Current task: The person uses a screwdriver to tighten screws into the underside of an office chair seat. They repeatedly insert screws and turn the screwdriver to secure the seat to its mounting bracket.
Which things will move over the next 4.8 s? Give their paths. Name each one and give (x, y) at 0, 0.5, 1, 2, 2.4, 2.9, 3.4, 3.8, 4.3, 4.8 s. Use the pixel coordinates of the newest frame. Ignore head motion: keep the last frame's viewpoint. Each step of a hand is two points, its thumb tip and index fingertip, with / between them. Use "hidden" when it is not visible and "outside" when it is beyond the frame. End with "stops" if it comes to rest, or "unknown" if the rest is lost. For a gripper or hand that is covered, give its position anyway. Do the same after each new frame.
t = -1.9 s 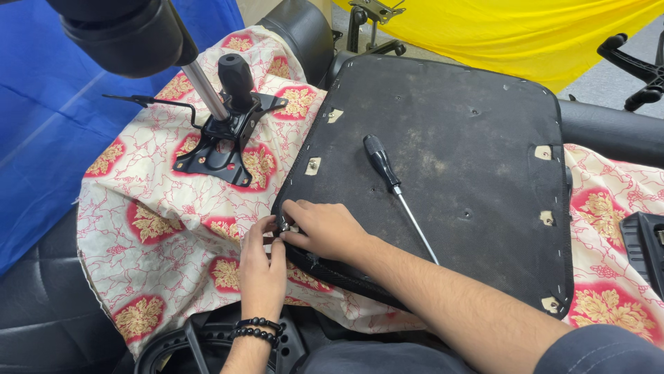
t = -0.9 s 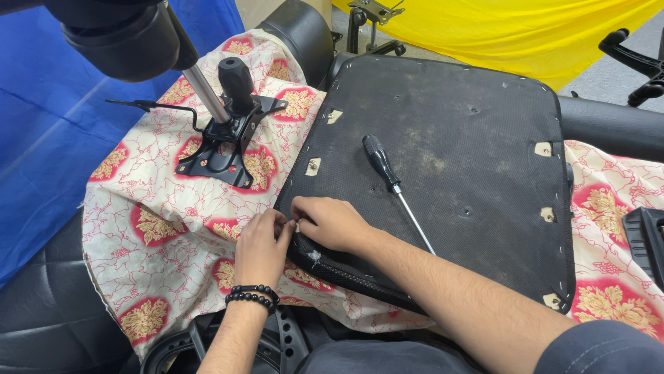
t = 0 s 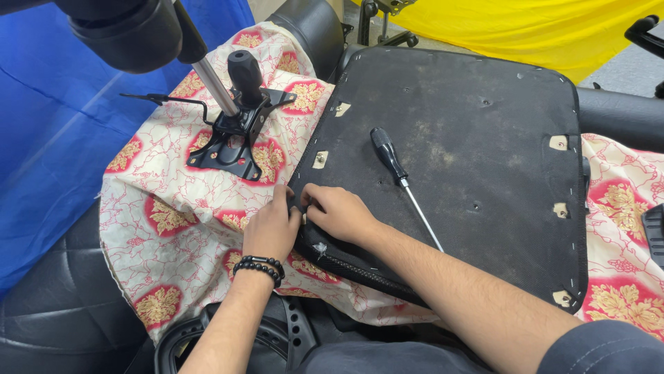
left hand: (295, 208)/(287, 193) (299, 216)/(294, 196) (291, 208)/(287, 190) (283, 220)/(281, 208) (289, 218)/(285, 210) stops
right hand: (310, 212)/(307, 204) (310, 212)/(307, 204) (301, 226)/(300, 209) (293, 228)/(298, 214) (295, 231)/(287, 207) (292, 234)/(288, 210) (299, 232)/(288, 214) (295, 231)/(289, 213) (290, 229)/(290, 208) (296, 233)/(275, 214)

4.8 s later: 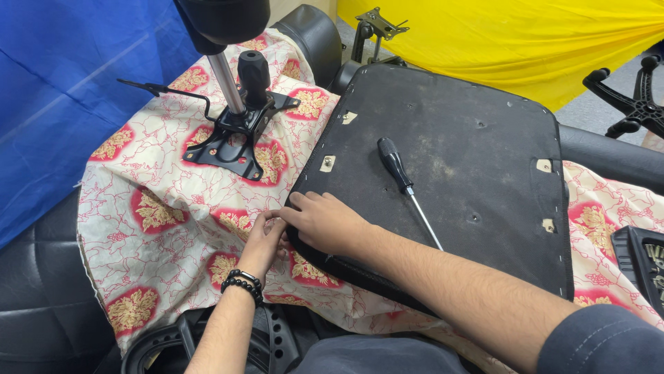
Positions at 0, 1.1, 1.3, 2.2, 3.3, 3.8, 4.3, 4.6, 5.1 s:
long black-handled flat screwdriver: (409, 190) (409, 190) (409, 190) (409, 190) (409, 190) (409, 190) (409, 190) (409, 190) (383, 189)
small metal screw: hidden hidden hidden hidden (378, 183) outside hidden hidden hidden
left hand: (285, 219)/(284, 214) (287, 218)/(284, 215) (286, 218)/(284, 215) (286, 220)/(283, 217) (292, 213)/(276, 205) (303, 217)/(281, 198) (296, 214)/(276, 195) (295, 209)/(277, 192) (296, 207)/(274, 185)
right hand: (300, 233)/(281, 212) (293, 221)/(298, 207) (301, 229)/(287, 211) (301, 230)/(284, 215) (382, 187)/(386, 178) outside (620, 237)/(622, 234) (527, 199)/(525, 195) (387, 200)/(398, 195)

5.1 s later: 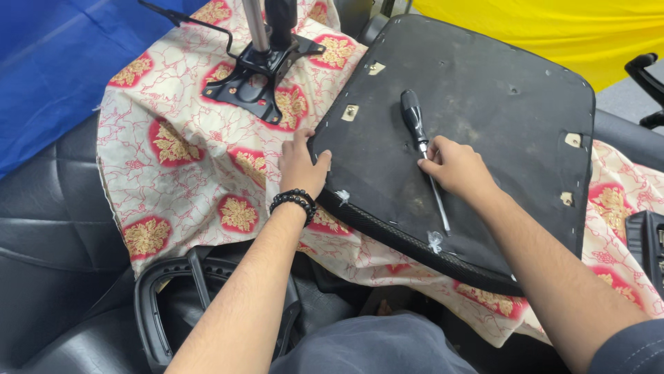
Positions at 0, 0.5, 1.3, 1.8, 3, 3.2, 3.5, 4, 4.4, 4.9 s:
long black-handled flat screwdriver: (423, 148) (439, 78) (407, 38) (410, 37) (421, 22) (419, 23) (410, 25) (414, 27) (405, 26) (418, 26)
left hand: (328, 156)/(309, 130) (341, 140)/(332, 112) (357, 118)/(353, 104) (362, 110)/(357, 105) (364, 116)/(357, 110) stops
right hand: (421, 162)/(433, 159) (420, 87)/(424, 88) (388, 57)/(393, 48) (392, 34)/(395, 37) (400, 21)/(410, 3) (396, 22)/(408, 4) (385, 26)/(397, 3) (391, 29)/(403, 13) (383, 23)/(394, 4) (397, 35)/(395, 28)

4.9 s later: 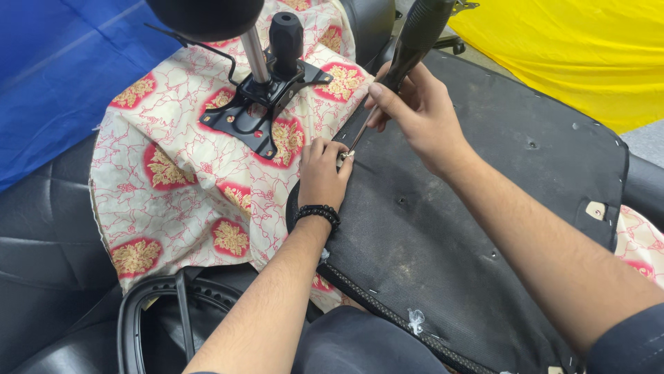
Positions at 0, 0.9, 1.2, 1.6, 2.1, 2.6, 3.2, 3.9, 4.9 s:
long black-handled flat screwdriver: (386, 93) (660, 293) (628, 295) (628, 298) (628, 298) (628, 298) hidden hidden hidden
shorter black-handled Phillips screwdriver: hidden (614, 272) (614, 272) (614, 272) (644, 249) (426, 108) (363, 106) (349, 112) (353, 111)
left hand: (351, 157)/(344, 150) (351, 162)/(345, 153) (347, 164)/(342, 154) (345, 163)/(341, 154) (346, 162)/(343, 154) (337, 160)/(340, 144) (341, 157)/(338, 145) (346, 151)/(339, 145) (346, 157)/(337, 147)
right hand: (374, 87)/(376, 77) (632, 276)/(649, 292) (610, 283)/(635, 287) (605, 274)/(607, 268) (638, 225)/(627, 238) (442, 85)/(463, 74) (356, 92)/(377, 68) (348, 79)/(353, 74) (338, 81)/(352, 94)

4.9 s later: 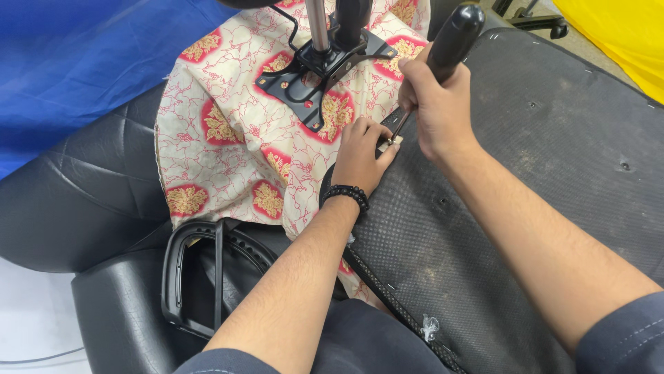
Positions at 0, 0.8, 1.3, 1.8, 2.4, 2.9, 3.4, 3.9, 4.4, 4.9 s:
shorter black-handled Phillips screwdriver: (415, 102) (408, 106) (414, 111) (410, 103) (402, 112) (417, 108) (419, 109) (421, 112) stops
left hand: (396, 149)/(388, 136) (401, 127)/(400, 117) (409, 131)/(403, 125) (408, 126)/(398, 122) (394, 148)/(393, 136) (396, 145)/(396, 133) (398, 146)/(393, 135) (400, 147)/(393, 138) (397, 149)/(392, 137) (394, 151)/(393, 120)
right hand: (403, 65)/(417, 81) (408, 41)/(416, 46) (425, 48)/(432, 64) (429, 21)/(420, 37) (425, 30)/(397, 55) (475, 19)/(426, 49) (469, 6)/(440, 40) (477, 13)/(432, 46) outside/(444, 63) outside/(437, 57)

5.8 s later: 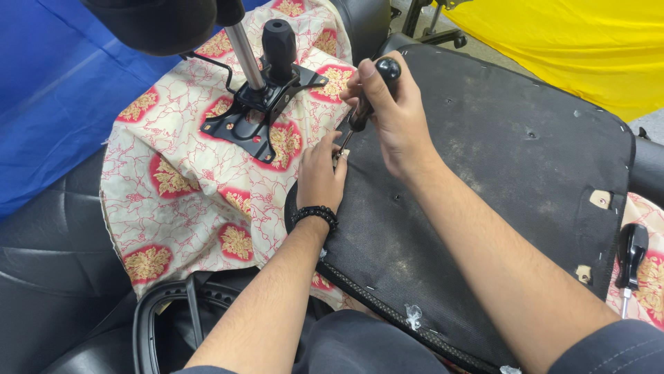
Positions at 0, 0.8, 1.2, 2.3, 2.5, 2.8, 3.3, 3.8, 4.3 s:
shorter black-handled Phillips screwdriver: (355, 129) (341, 127) (337, 126) (615, 263) (651, 296) (610, 304) (610, 304) hidden hidden
left hand: (344, 157)/(338, 134) (344, 156)/(335, 131) (342, 158)/(333, 131) (354, 155)/(341, 153) (348, 154)/(343, 154) (344, 151)/(333, 155) (338, 147)/(325, 154) (342, 144)/(332, 149) (331, 144)/(331, 148)
right hand: (370, 66)/(369, 80) (382, 62)/(341, 68) (374, 41)/(338, 76) (614, 183)/(642, 174) (646, 230)/outside (623, 250)/(629, 229) (611, 184)/(614, 177) (415, 160)/(415, 153) (344, 165)/(346, 152)

